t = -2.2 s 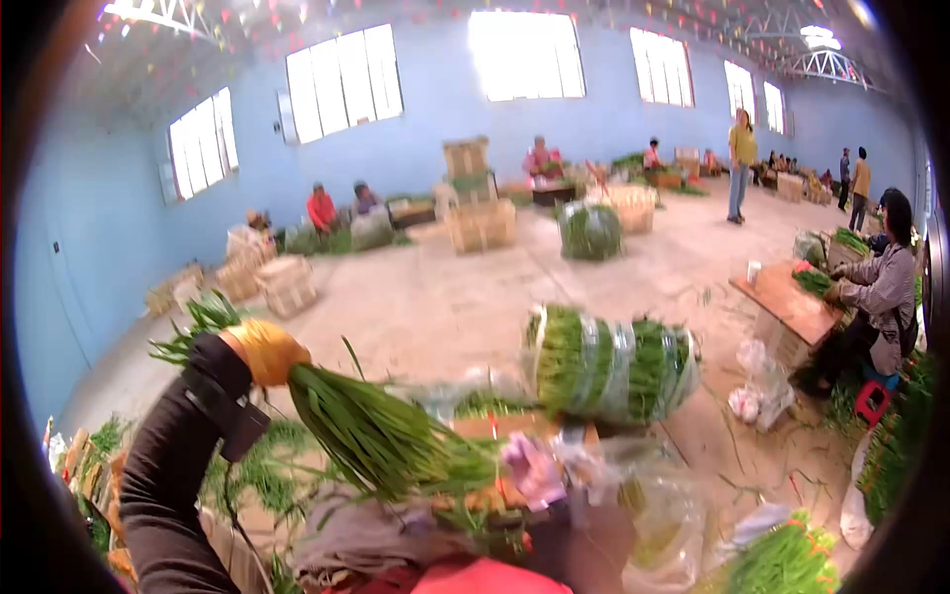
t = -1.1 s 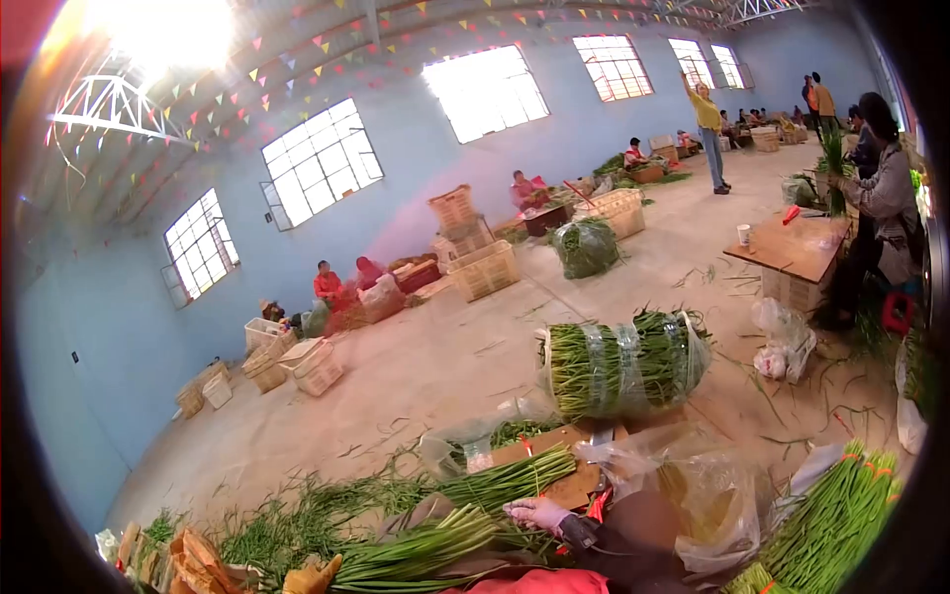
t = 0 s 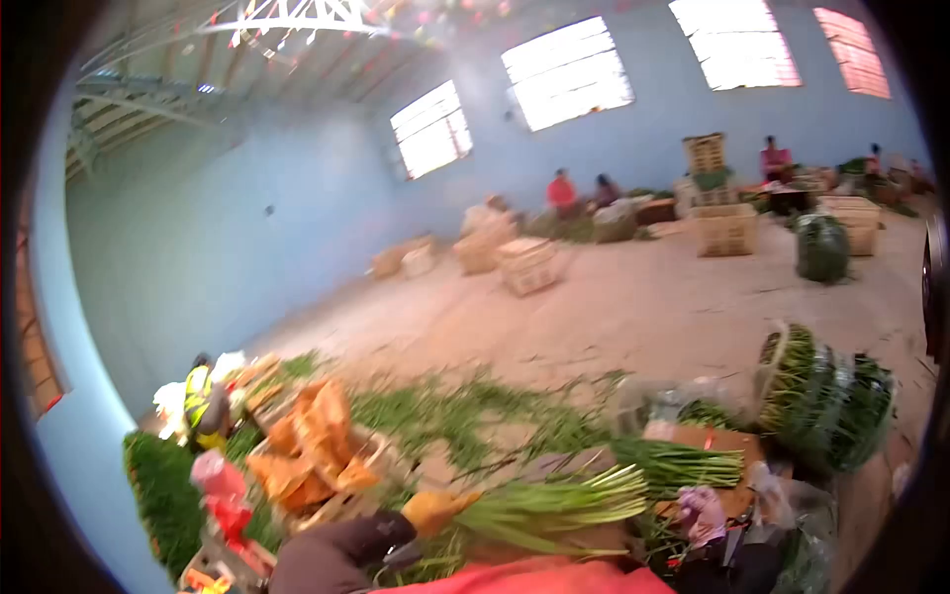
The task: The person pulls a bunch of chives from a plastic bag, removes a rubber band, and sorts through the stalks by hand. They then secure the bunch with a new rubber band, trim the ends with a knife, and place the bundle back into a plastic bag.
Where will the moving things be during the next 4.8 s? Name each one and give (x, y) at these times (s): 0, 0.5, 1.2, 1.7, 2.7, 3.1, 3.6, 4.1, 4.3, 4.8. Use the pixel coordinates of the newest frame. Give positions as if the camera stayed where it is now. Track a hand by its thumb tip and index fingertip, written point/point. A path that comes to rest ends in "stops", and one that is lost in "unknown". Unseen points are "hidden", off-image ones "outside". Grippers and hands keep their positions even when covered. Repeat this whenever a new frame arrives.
left hand: (448, 512)/(478, 490) (453, 514)/(481, 492) (447, 507)/(483, 487) (445, 505)/(482, 485) (450, 492)/(484, 475) (452, 492)/(480, 477) stops
right hand: (690, 495)/(689, 491) (636, 495)/(630, 485) (685, 509)/(677, 510) (619, 510)/(621, 501) (575, 515)/(562, 506) (651, 499)/(657, 504) (628, 477)/(633, 482) (649, 501)/(655, 499) (614, 493)/(614, 489) (620, 485)/(619, 488)

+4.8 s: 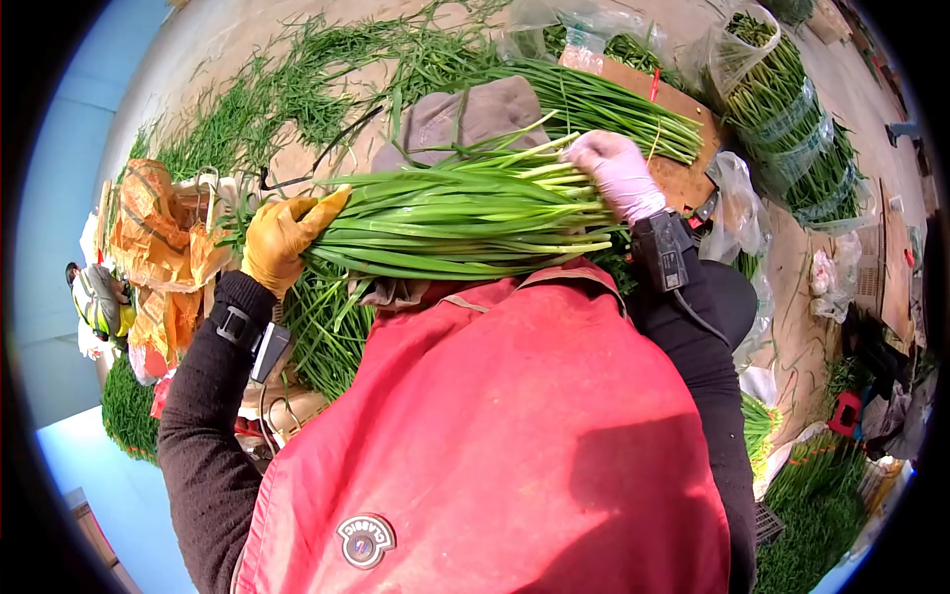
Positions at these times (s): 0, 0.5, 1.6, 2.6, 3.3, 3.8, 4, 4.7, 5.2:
bunch of green chives: (450, 217) (452, 214) (453, 193) (469, 194) (451, 239) (456, 223) (476, 202) (509, 208) (507, 221)
left hand: (309, 231)/(342, 189) (308, 231)/(343, 185) (343, 258)/(345, 212) (324, 247)/(356, 196) (343, 204)/(348, 176) outside (481, 105)/(503, 78) (537, 142)/(540, 143) (549, 150)/(551, 148)
right hand: (572, 152)/(569, 156) (619, 165)/(613, 154) (612, 211)/(603, 194) (620, 154)/(590, 144) (587, 147)/(563, 128) (588, 124)/(557, 107) (578, 116)/(554, 106) (582, 109)/(562, 88) (587, 113)/(567, 85)

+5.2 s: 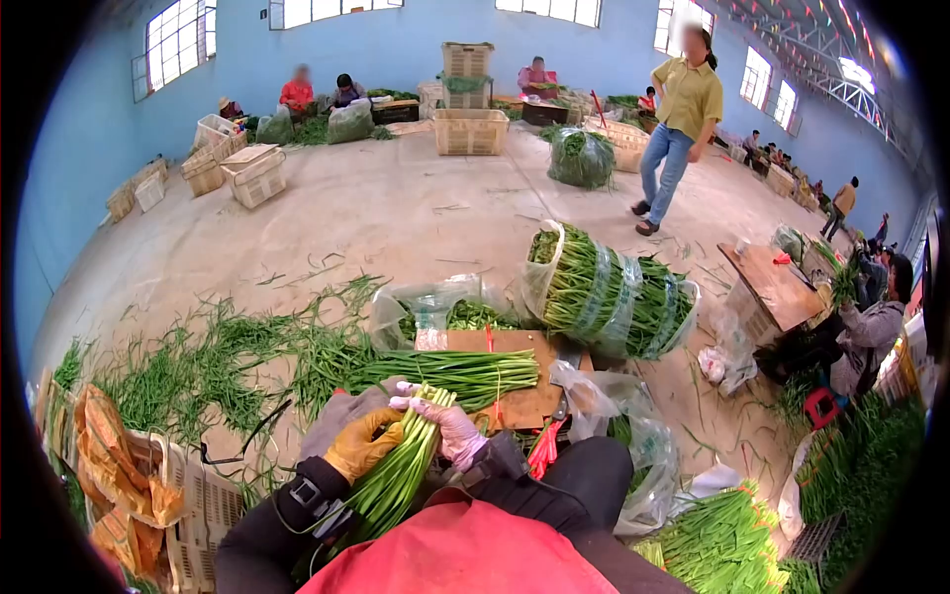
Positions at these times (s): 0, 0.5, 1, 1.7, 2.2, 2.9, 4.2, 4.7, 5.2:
bunch of green chives: (390, 475) (392, 478) (385, 489) (399, 478) (415, 457) (387, 448) (367, 464) (392, 467) (398, 469)
left hand: (401, 429)/(405, 426) (386, 429)/(401, 428) (306, 349)/(312, 354) (402, 450)/(434, 443) (404, 440)/(437, 440) (402, 412)/(415, 415) (337, 432)/(381, 439) (390, 449)/(395, 438) (386, 446)/(404, 448)
right hand: (415, 400)/(403, 385) (430, 406)/(420, 391) (443, 412)/(433, 394) (461, 390)/(448, 367) (495, 328)/(457, 333) (423, 420)/(417, 423) (416, 405)/(409, 412) (448, 411)/(433, 402) (441, 429)/(451, 383)

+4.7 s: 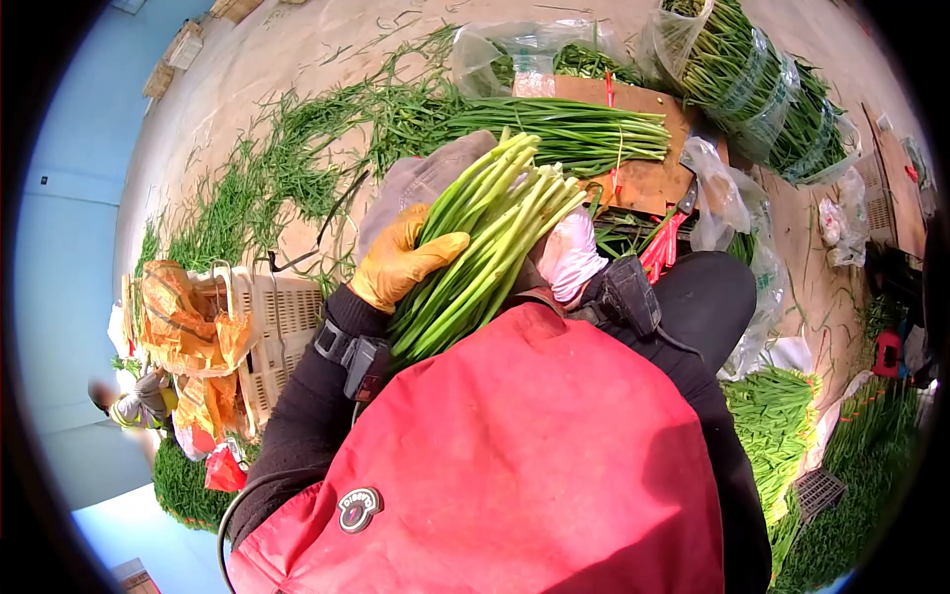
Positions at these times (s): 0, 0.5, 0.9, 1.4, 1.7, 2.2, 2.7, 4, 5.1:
left hand: (465, 245)/(477, 223) (462, 236)/(488, 236) (466, 235)/(483, 239) (463, 235)/(483, 242) (461, 232)/(481, 239) (463, 238)/(480, 239) (458, 240)/(477, 239) (443, 227)/(481, 228) (467, 245)/(494, 245)
right hand: (558, 185)/(535, 169) (547, 216)/(567, 143) (583, 168)/(574, 155) (514, 217)/(509, 209) (564, 139)/(557, 140) (499, 191)/(483, 153) (553, 121)/(549, 110) (799, 163)/(801, 142) (563, 137)/(548, 121)

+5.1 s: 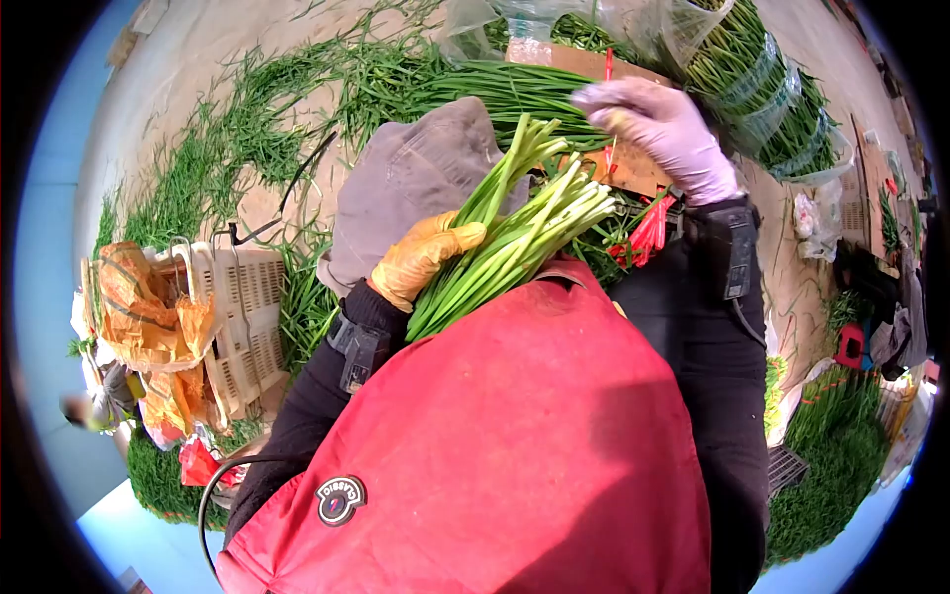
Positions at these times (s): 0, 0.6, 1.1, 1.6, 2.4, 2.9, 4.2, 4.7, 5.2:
bunch of green chives: (490, 248) (484, 238) (445, 242) (450, 255) (439, 245) (432, 237) (443, 240) stops
left hand: (480, 228)/(503, 226) (473, 220)/(496, 216) (435, 210)/(463, 211) (433, 213)/(455, 216) (428, 232)/(462, 213) (416, 214)/(440, 205) (444, 212)/(467, 202) (441, 201)/(456, 204) (445, 198)/(458, 203)
right hand: (599, 119)/(583, 99) (562, 245)/(544, 209) (518, 186)/(504, 141) (526, 224)/(504, 158) (502, 157)/(489, 118) (524, 112)/(511, 127) (485, 170)/(506, 167) (507, 198)/(522, 201) (538, 173)/(542, 181)

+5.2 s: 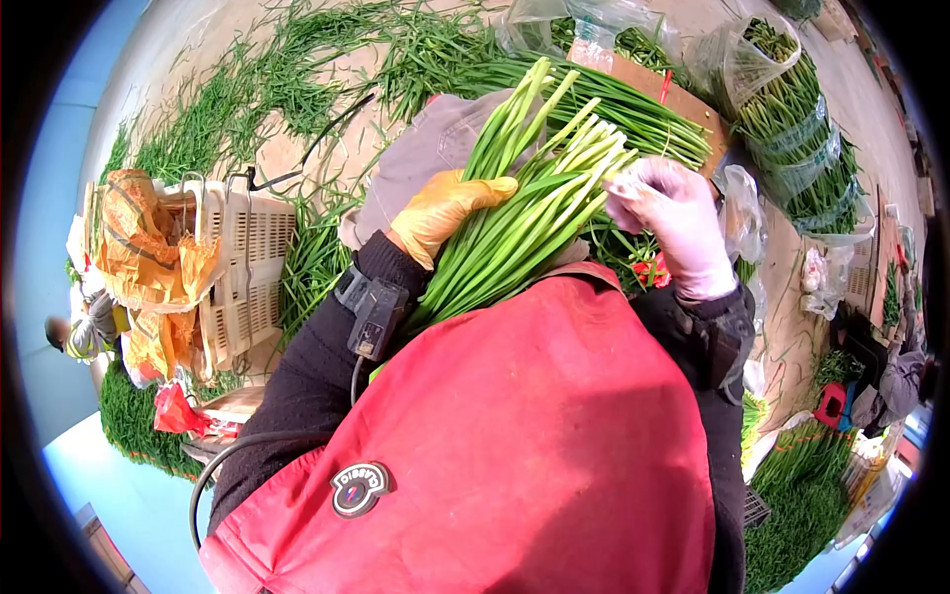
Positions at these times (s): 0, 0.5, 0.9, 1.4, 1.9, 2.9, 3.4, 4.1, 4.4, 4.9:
bunch of green chives: (502, 224) (498, 225) (495, 223) (497, 225) (497, 219) (514, 221) (476, 203) (452, 191) (511, 196) (580, 229)
left hand: (510, 186)/(519, 193) (508, 187)/(516, 192) (505, 183)/(513, 193) (507, 186)/(515, 195) (505, 186)/(518, 197) (513, 188)/(526, 198) (448, 204)/(516, 195) (429, 196)/(487, 168) (510, 213)/(522, 181) (540, 235)/(545, 222)
right hand: (618, 184)/(617, 193) (564, 141)/(566, 154) (587, 147)/(576, 154) (569, 140)/(567, 150) (814, 70)/(796, 59) (578, 200)/(571, 176) (545, 149)/(521, 106) (568, 233)/(559, 223) (653, 177)/(599, 141) (639, 158)/(608, 119)

